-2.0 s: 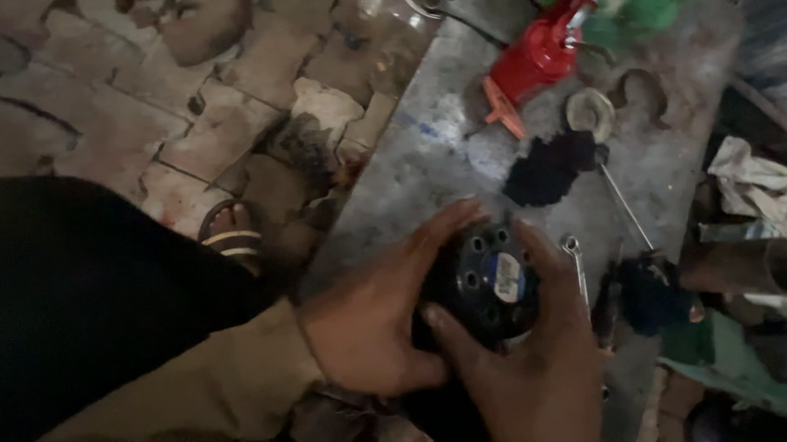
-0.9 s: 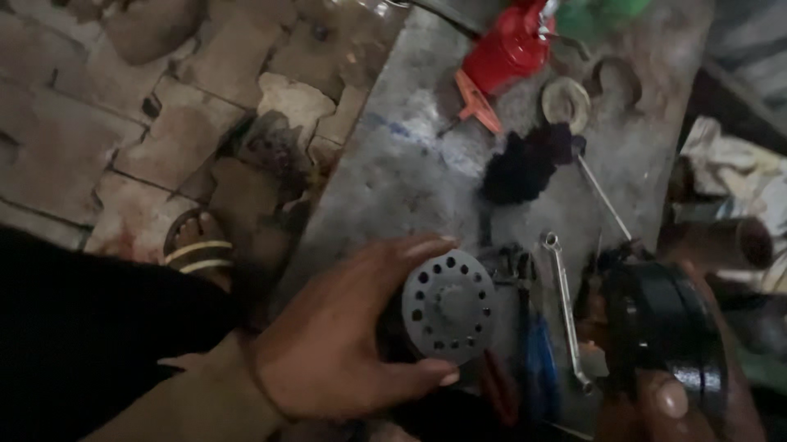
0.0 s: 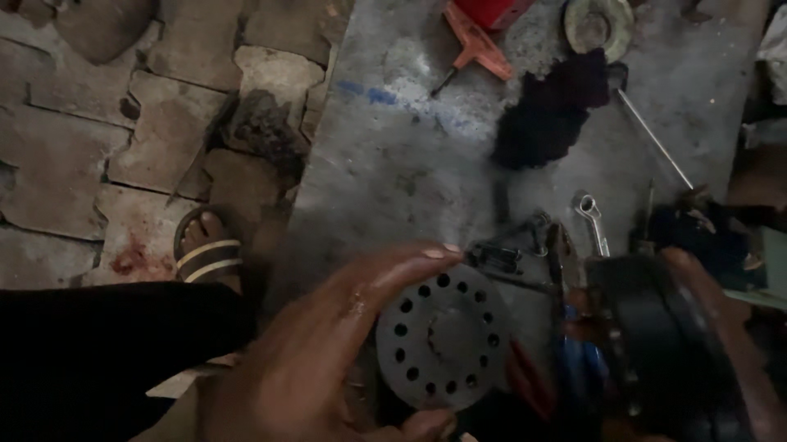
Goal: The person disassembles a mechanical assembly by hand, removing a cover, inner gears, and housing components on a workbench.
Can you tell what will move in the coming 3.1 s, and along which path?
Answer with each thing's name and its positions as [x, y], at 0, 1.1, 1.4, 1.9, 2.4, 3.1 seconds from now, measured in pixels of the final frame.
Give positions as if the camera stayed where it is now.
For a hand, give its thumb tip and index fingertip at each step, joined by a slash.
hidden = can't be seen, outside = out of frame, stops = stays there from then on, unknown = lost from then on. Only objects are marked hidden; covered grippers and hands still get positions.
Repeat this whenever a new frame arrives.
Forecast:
black round end cover with blue and white label: [664, 350] [748, 318] [771, 333] [711, 362] [718, 355] [714, 349]
dark housing with grey perforated plate: [443, 340] [427, 330] [441, 336] stops
left hand: [457, 422]/[390, 248] [437, 403]/[437, 245] [442, 408]/[445, 251] [453, 429]/[431, 260] [458, 432]/[444, 256] [460, 420]/[450, 256]
right hand: [686, 291]/[598, 285] [755, 253]/[683, 257] [745, 267]/[681, 269] [708, 294]/[663, 295] [706, 292]/[677, 295] [706, 295]/[669, 295]

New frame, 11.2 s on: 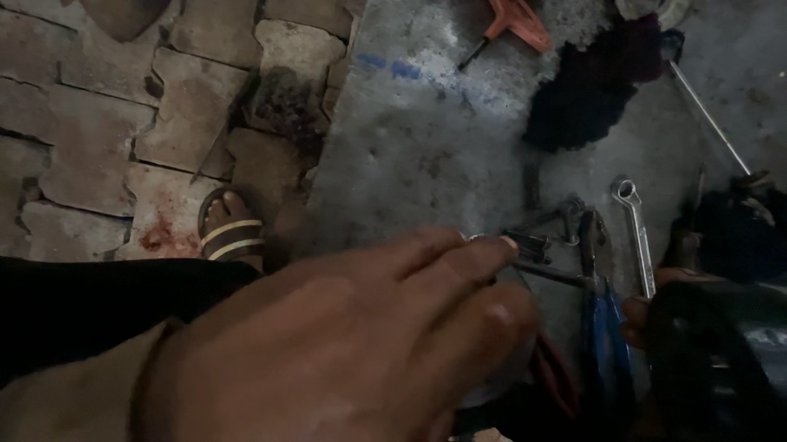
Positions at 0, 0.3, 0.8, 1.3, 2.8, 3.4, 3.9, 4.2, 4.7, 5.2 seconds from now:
black round end cover with blue and white label: hidden [710, 365] [701, 365] [697, 364] [658, 338] [553, 344] [524, 360] [527, 355] [490, 353] [468, 342]
dark housing with grey perforated plate: [507, 362] [491, 352] [501, 355] [499, 354] [486, 356] hidden hidden hidden hidden hidden
left hand: [470, 438]/[500, 292] outside/[518, 239] [486, 430]/[528, 251] [493, 433]/[524, 244] [491, 431]/[522, 217] [477, 373]/[526, 208] [481, 399]/[530, 205] [461, 406]/[511, 204] [455, 416]/[491, 210] outside/[485, 238]

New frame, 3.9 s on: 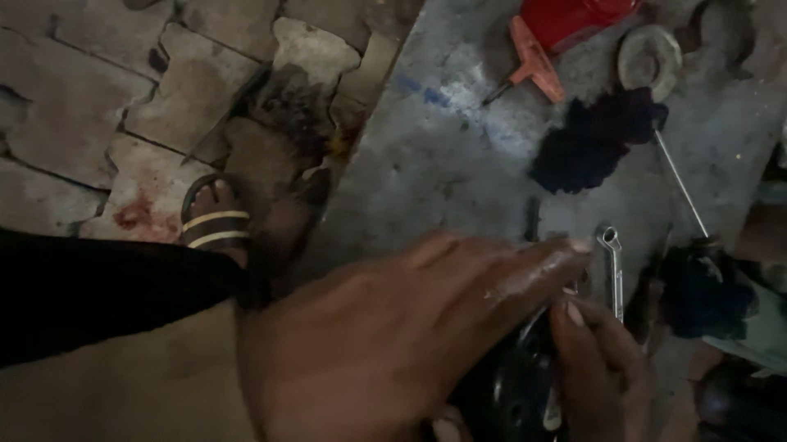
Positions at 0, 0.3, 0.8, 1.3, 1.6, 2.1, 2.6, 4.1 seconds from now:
black round end cover with blue and white label: [516, 381] [523, 376] [502, 372] [480, 359] [462, 351] [463, 354] [451, 349] [447, 355]
dark housing with grey perforated plate: hidden hidden hidden hidden outside [484, 425] [450, 416] [470, 431]
dark hex-head bolt: hidden hidden hidden [501, 425] [472, 413] [452, 407] [425, 375] outside
left hand: [498, 412]/[566, 247] [482, 417]/[555, 245] [474, 425]/[533, 247] outside/[514, 269] outside/[513, 288] [417, 441]/[491, 276] [396, 410]/[478, 269] [413, 437]/[492, 278]
right hand: [569, 312]/[556, 299] [566, 342]/[569, 302] [447, 386]/[553, 308] [526, 413]/[571, 310] [523, 411]/[526, 335] [520, 414]/[525, 342] [509, 411]/[512, 339] outside/[493, 423]

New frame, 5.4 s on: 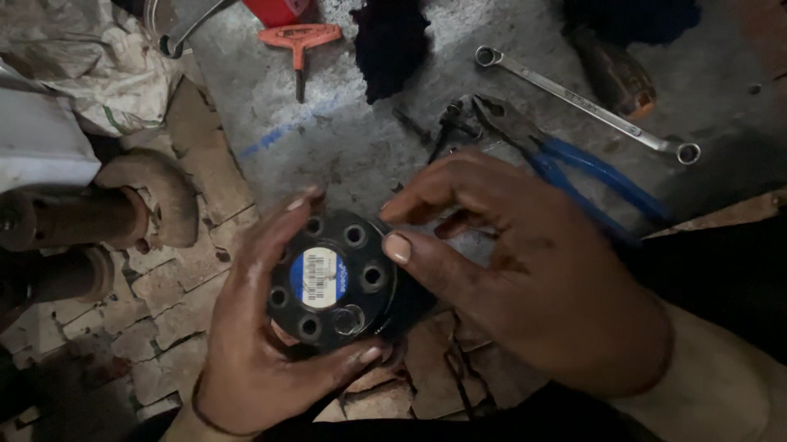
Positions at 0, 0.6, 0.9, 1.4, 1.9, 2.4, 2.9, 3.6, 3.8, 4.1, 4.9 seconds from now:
black round end cover with blue and white label: [326, 279] [319, 281] [334, 272] [347, 260] [339, 258] [331, 262] [322, 262] [311, 265] [310, 264] [318, 263] [307, 260]
dark hex-head bolt: [348, 320] [365, 309] [374, 303] [388, 293] [424, 276] [410, 281] [430, 261] [431, 263] [437, 266] [447, 265] [492, 217]
left hand: [380, 342]/[300, 207] [384, 337]/[283, 221] [389, 326]/[288, 215] [404, 316]/[278, 193] [400, 321]/[266, 183] [378, 333]/[268, 194] [365, 334]/[271, 189] [357, 334]/[253, 210] [355, 338]/[254, 210] [353, 341]/[270, 198] [372, 322]/[253, 222]
right hand: [408, 250]/[398, 226] [346, 355]/[338, 307] [368, 345]/[366, 300] [382, 317]/[380, 277] [419, 303]/[425, 252] [408, 295]/[398, 257] [430, 272]/[429, 247] [438, 267]/[439, 236] [442, 276]/[432, 241] [455, 282]/[450, 237] [485, 216]/[483, 191]

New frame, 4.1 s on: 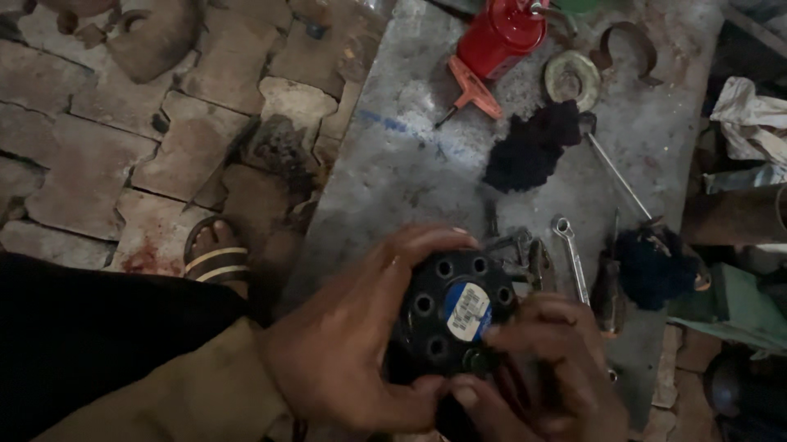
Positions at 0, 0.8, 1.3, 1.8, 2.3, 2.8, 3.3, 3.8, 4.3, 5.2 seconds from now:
black round end cover with blue and white label: [460, 313] [454, 304] [451, 308] [456, 306] [493, 296] [467, 307] [465, 309] [476, 305] stops
dark hex-head bolt: [476, 361] [522, 351] [516, 351] [483, 354] [486, 355] [489, 356] [491, 357] [496, 355] [500, 353] [505, 357]
left hand: [434, 390]/[460, 234] [462, 387]/[434, 239] [463, 389]/[439, 237] [464, 388]/[440, 240] [471, 365]/[442, 235] [465, 374]/[437, 243] [462, 366]/[441, 233] [466, 373]/[441, 242] [468, 372]/[438, 239] [459, 376]/[454, 237]
right hand: [469, 376]/[500, 347] [518, 346]/[531, 330] [514, 349]/[527, 332] [463, 353]/[531, 273] [492, 320]/[552, 238] [449, 339]/[512, 268] [433, 341]/[527, 274] [475, 339]/[549, 288] [460, 341]/[529, 273] [450, 331]/[520, 267]

